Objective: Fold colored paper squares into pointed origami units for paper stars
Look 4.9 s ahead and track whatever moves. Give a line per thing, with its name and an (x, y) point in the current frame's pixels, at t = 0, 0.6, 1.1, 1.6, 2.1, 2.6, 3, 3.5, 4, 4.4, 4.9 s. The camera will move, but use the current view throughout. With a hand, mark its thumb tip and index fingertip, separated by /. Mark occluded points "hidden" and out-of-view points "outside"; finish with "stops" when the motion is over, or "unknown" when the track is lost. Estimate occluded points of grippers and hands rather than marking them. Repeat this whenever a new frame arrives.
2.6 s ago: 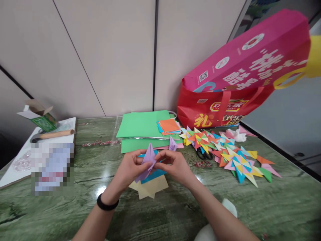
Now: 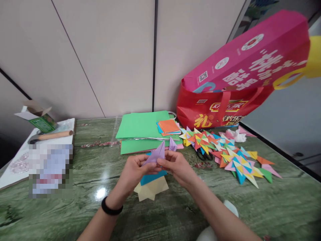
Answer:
purple origami paper: (156, 156) (159, 161) (163, 162) (163, 164) (154, 158) (150, 161) (150, 160) (155, 151) (150, 162) (149, 163) (148, 166)
left hand: (161, 164)/(160, 160) (166, 171)/(164, 170) (171, 175)/(173, 178) (174, 184)/(175, 179) (164, 165)/(164, 170) (152, 153)/(152, 162) (154, 153)/(153, 162) (157, 158)/(157, 150) (156, 162)/(146, 143) (150, 157)/(146, 145) (150, 155)/(144, 149)
right hand: (157, 160)/(157, 158) (157, 158)/(159, 161) (158, 156)/(163, 163) (158, 157)/(164, 163) (157, 156)/(156, 154) (156, 155)/(158, 161) (155, 157)/(159, 162) (160, 152)/(160, 148) (156, 158)/(153, 154) (154, 168)/(151, 155) (157, 156)/(156, 159)

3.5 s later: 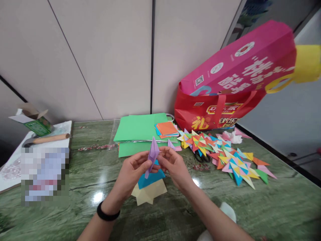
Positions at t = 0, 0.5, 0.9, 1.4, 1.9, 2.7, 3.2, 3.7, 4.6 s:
purple origami paper: (153, 154) (148, 166) (147, 166) (147, 170) (145, 170) (145, 171) (148, 163) stops
left hand: (155, 161)/(155, 153) (154, 165)/(145, 146) (148, 161)/(144, 148) (148, 158)/(142, 152) (145, 156)/(139, 153) (151, 158)/(147, 155) (158, 169)/(147, 145) (160, 169)/(149, 144) (156, 161)/(146, 146)
right hand: (158, 155)/(159, 151) (154, 161)/(152, 157) (152, 171)/(149, 158) (155, 159)/(154, 162) (152, 169)/(150, 154) (152, 166)/(152, 162) (157, 162)/(154, 156) (158, 159)/(156, 157) (158, 159)/(154, 156)

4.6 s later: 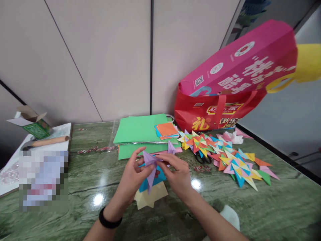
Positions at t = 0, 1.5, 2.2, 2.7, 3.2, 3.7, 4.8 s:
purple origami paper: (150, 166) (149, 166) (154, 159) (151, 160) (148, 162) (153, 161) (151, 161)
left hand: (157, 164)/(146, 148) (154, 166)/(149, 150) (158, 165)/(155, 163) (156, 166)/(155, 165) (153, 169)/(151, 172) (155, 164)/(156, 163) (150, 165)/(150, 165)
right hand: (159, 161)/(154, 159) (154, 167)/(154, 162) (158, 161)/(158, 160) (158, 161)/(157, 162) (155, 164)/(154, 168) (155, 164)/(156, 165) (157, 166)/(155, 169)

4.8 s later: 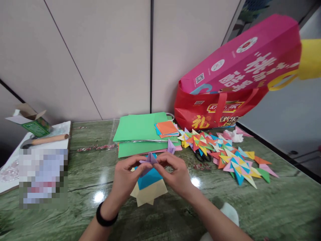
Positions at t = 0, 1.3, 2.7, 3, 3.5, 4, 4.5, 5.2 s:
purple origami paper: (150, 159) (151, 162) (148, 158) (146, 165) (146, 164) (148, 163) (150, 165) (149, 166)
left hand: (150, 163)/(150, 163) (157, 169)/(154, 171) (151, 161)/(146, 151) (148, 162)/(143, 156) (149, 164)/(147, 160) (146, 163)/(148, 162) (149, 166)/(151, 161) (147, 167)/(149, 161)
right hand: (156, 164)/(155, 167) (155, 161)/(158, 166) (153, 165)/(152, 159) (153, 166)/(150, 160) (154, 167)/(151, 160) (154, 166)/(155, 159) (156, 165)/(158, 162) (154, 163)/(156, 161)

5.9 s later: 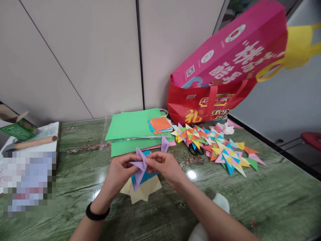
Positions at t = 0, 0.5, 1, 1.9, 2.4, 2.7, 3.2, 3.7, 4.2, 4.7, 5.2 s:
purple origami paper: (140, 165) (141, 163) (143, 161) (136, 158) (137, 157) (141, 157) (141, 156) (139, 158) (139, 161) (140, 166) (142, 166)
left hand: (141, 166)/(144, 160) (143, 164)/(141, 160) (147, 167)/(143, 150) (142, 159)/(141, 158) (143, 160)/(139, 155) (141, 157)/(140, 152) (144, 161)/(142, 158) (142, 164)/(139, 156) (138, 162)/(139, 158) (133, 161)/(140, 162) (135, 162)/(139, 159)
right hand: (145, 160)/(146, 160) (147, 158)/(149, 159) (147, 157)/(151, 156) (146, 163)/(145, 162) (146, 162)/(144, 159) (149, 158)/(147, 156) (149, 157)/(148, 155) (149, 161)/(143, 157) (151, 161)/(149, 147) (155, 165)/(151, 148) (152, 165)/(154, 148)

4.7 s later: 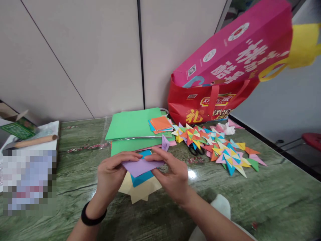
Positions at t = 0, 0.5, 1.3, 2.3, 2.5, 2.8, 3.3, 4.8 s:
purple origami paper: (140, 166) (142, 165) (142, 163) (142, 161) stops
left hand: (133, 161)/(140, 162) (135, 162)/(139, 159) (144, 170)/(147, 163) (144, 165)/(145, 165) (145, 168)/(145, 164) (144, 164)/(140, 156) (144, 163)/(139, 159) (139, 160)/(140, 157)
right hand: (155, 164)/(151, 148) (152, 165)/(154, 147) (150, 160)/(145, 161) (151, 159)/(146, 160) (149, 159)/(147, 158) (150, 157)/(148, 157) (148, 160)/(149, 160) (149, 159)/(151, 158)

